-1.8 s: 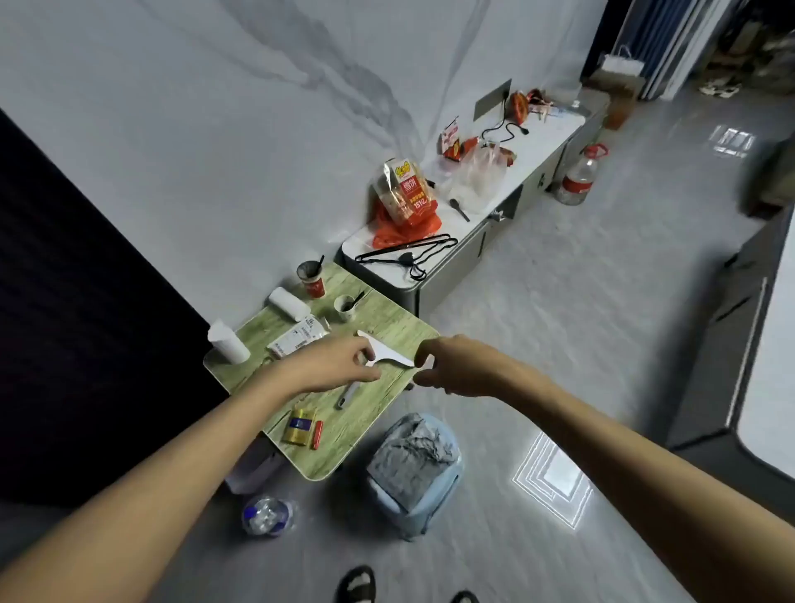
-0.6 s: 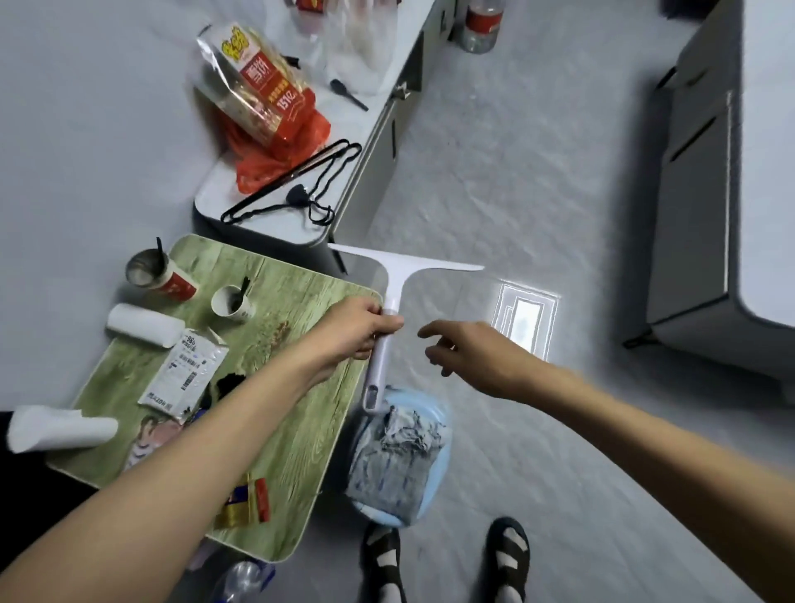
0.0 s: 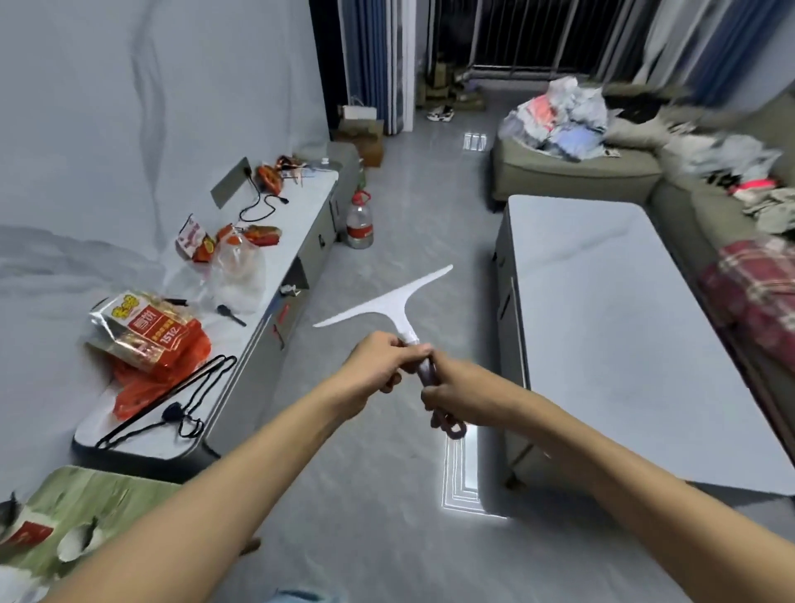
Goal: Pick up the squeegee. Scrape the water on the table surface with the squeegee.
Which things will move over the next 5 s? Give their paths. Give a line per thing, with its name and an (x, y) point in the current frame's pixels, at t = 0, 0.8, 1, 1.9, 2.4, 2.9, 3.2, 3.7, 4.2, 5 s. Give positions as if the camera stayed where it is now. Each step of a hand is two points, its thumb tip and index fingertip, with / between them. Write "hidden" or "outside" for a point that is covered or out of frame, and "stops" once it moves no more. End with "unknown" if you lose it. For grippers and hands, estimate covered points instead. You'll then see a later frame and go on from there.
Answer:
white squeegee: (402, 324) (533, 171) (548, 165) (607, 137) (627, 178) (642, 190) (634, 199) (636, 203) (620, 208) (606, 207)
left hand: (428, 345)/(421, 361) (509, 167)/(514, 166) (511, 160)/(521, 166) (575, 125)/(576, 126) (589, 175)/(593, 178) (583, 207)/(591, 203) (581, 207)/(589, 207) (582, 205)/(588, 207) (581, 204)/(588, 207) (575, 196)/(580, 194)
right hand: (428, 393)/(418, 379) (542, 181)/(542, 189) (554, 176)/(555, 186) (607, 143)/(603, 151) (622, 179)/(622, 186) (638, 194)/(636, 194) (630, 201)/(633, 204) (636, 203)/(638, 205) (614, 207)/(619, 212) (602, 208)/(607, 210)

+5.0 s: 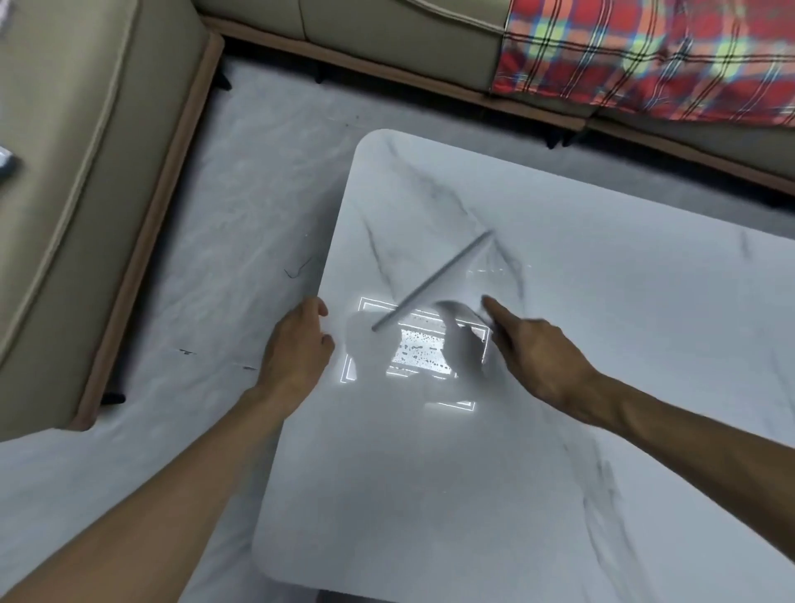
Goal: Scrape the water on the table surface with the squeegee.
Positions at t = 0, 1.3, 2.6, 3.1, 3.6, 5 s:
white squeegee: (468, 298) (321, 410) (584, 311) (564, 248) (485, 201) (424, 481)
left hand: (323, 335)/(322, 316) (252, 364)/(257, 389) (412, 352)/(385, 301) (405, 351)/(383, 302) (366, 368)/(357, 324) (244, 525)/(259, 556)
right hand: (497, 332)/(484, 299) (360, 413)/(335, 393) (619, 334)/(606, 313) (582, 285)/(576, 267) (499, 219)/(493, 199) (474, 502)/(442, 469)

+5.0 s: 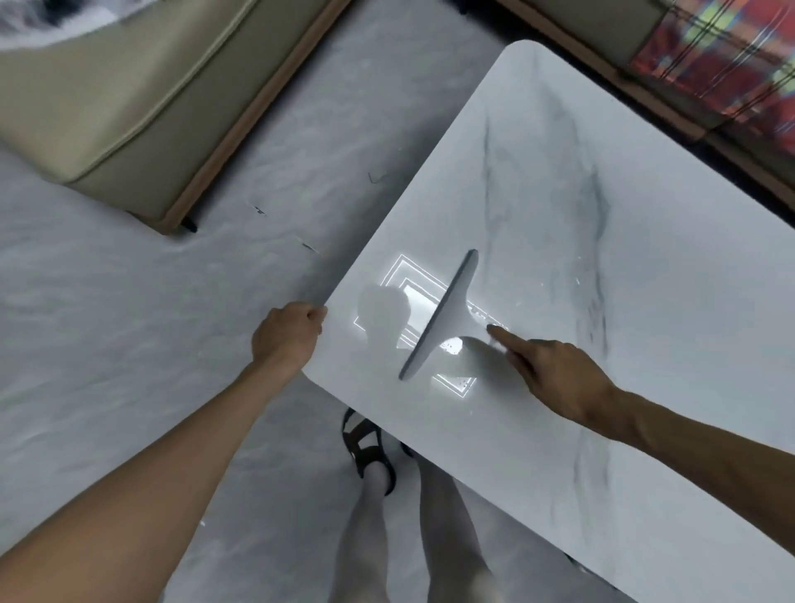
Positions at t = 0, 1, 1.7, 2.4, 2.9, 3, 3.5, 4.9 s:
white squeegee: (472, 328) (404, 373) (466, 392) (468, 417) (526, 426) (433, 409) (495, 341) (698, 260)
left hand: (315, 305)/(317, 334) (272, 370)/(279, 344) (319, 370)/(314, 333) (379, 390)/(375, 351) (383, 368)/(378, 345) (360, 358)/(351, 335) (385, 350)/(379, 329) (545, 301)/(530, 257)
right hand: (511, 355)/(491, 325) (448, 388)/(421, 360) (510, 413)/(485, 383) (507, 432)/(480, 409) (547, 433)/(523, 409) (467, 411)/(447, 396) (538, 357)/(522, 343) (729, 271)/(713, 254)

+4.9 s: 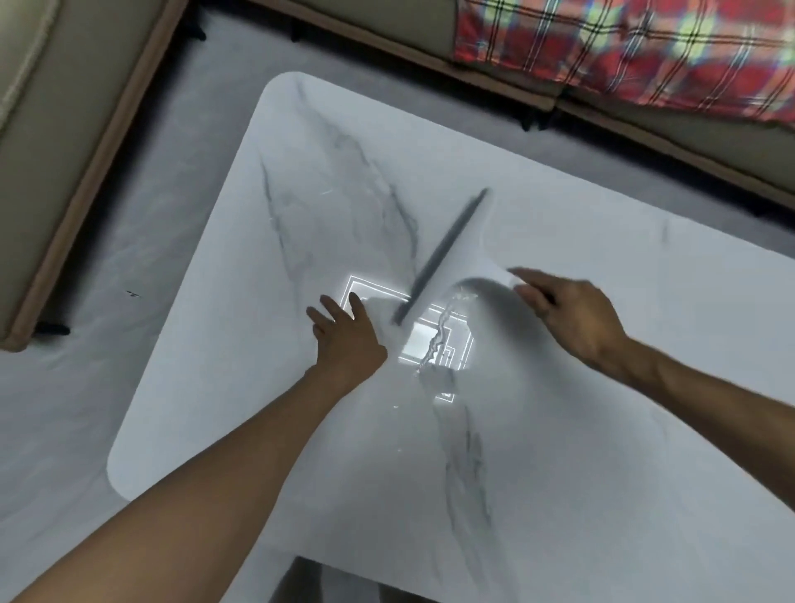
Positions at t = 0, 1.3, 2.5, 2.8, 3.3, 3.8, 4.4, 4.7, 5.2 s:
white squeegee: (484, 269) (529, 169) (597, 311) (600, 229) (534, 331) (575, 200) (493, 391) (539, 446) (289, 521)
left hand: (367, 342)/(345, 296) (385, 313)/(366, 259) (367, 286)/(358, 265) (367, 318)/(364, 287) (354, 353)/(353, 332) unknown
right hand: (512, 274)/(500, 257) (552, 191)/(541, 192) (614, 345)/(610, 322) (605, 249)/(599, 244) (569, 365)/(554, 333) (582, 227)/(572, 221) (538, 426)/(517, 395) (582, 475)/(562, 441) (336, 520)/(313, 496)

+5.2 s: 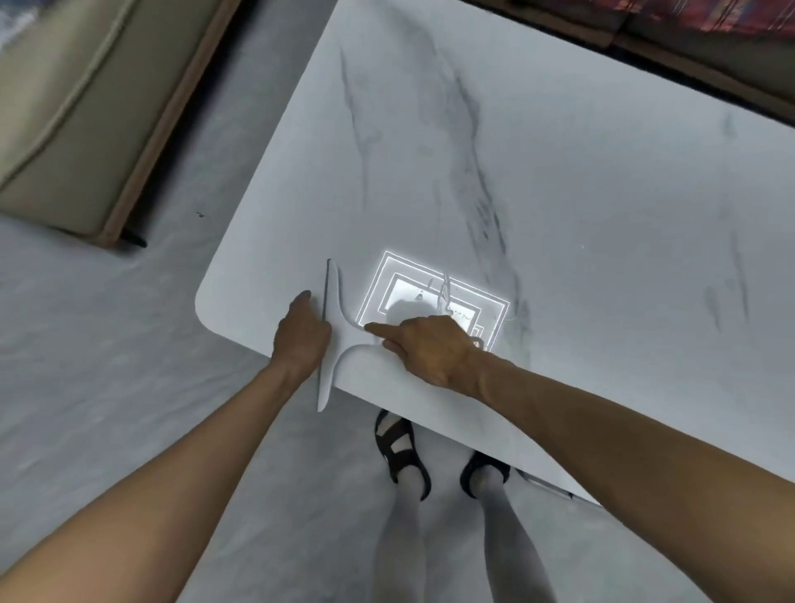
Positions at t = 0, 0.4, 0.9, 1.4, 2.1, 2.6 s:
white squeegee: (355, 334) (558, 325) (321, 332) (413, 267) (420, 352) (518, 390)
left hand: (321, 324)/(310, 292) (398, 345)/(395, 324) (269, 329)/(248, 304) (344, 311)/(335, 281) (348, 328)/(341, 299) (400, 384)/(396, 353)
right hand: (398, 336)/(376, 320) (606, 341)/(585, 321) (350, 326)/(336, 318) (455, 275)/(442, 266) (454, 356)/(438, 340) (564, 398)/(540, 378)

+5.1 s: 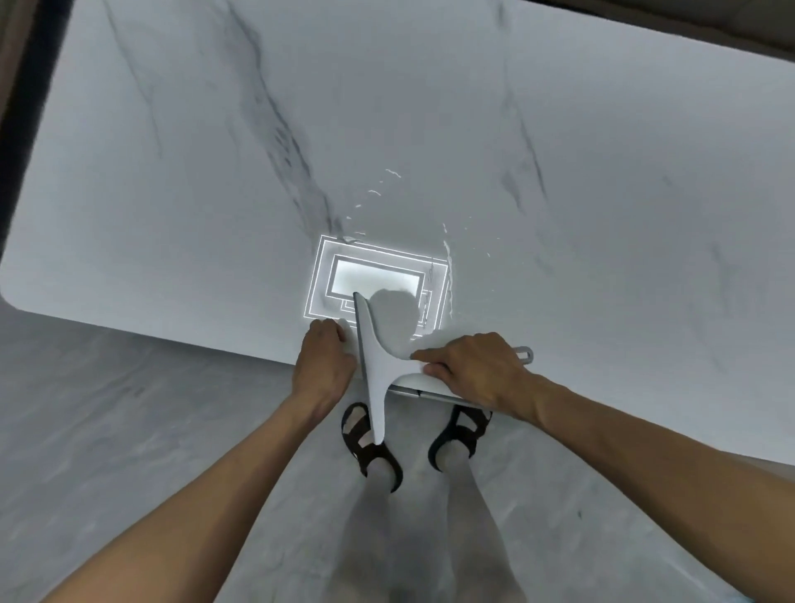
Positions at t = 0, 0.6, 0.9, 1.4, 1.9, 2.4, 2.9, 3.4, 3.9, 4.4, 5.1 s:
white squeegee: (400, 367) (566, 310) (433, 359) (414, 257) (503, 222) (305, 332) (440, 179) (537, 76) (423, 9) (566, 103) (586, 84)
left hand: (339, 357)/(343, 344) (391, 361)/(391, 358) (354, 343)/(357, 358) (329, 310)/(336, 326) (328, 275)/(343, 279) (246, 300)/(230, 276) (335, 206)/(329, 196) (425, 197)/(353, 148) (425, 195)/(351, 151) (422, 192)/(353, 143) (464, 156)/(449, 123)
right hand: (424, 363)/(410, 354) (596, 301)/(575, 293) (450, 343)/(431, 338) (440, 252)/(426, 251) (524, 214)/(509, 212) (322, 315)/(325, 312) (474, 167)/(474, 182) (576, 70)/(567, 81) (452, 27)/(438, 17) (604, 104)/(582, 94) (621, 106)/(608, 91)

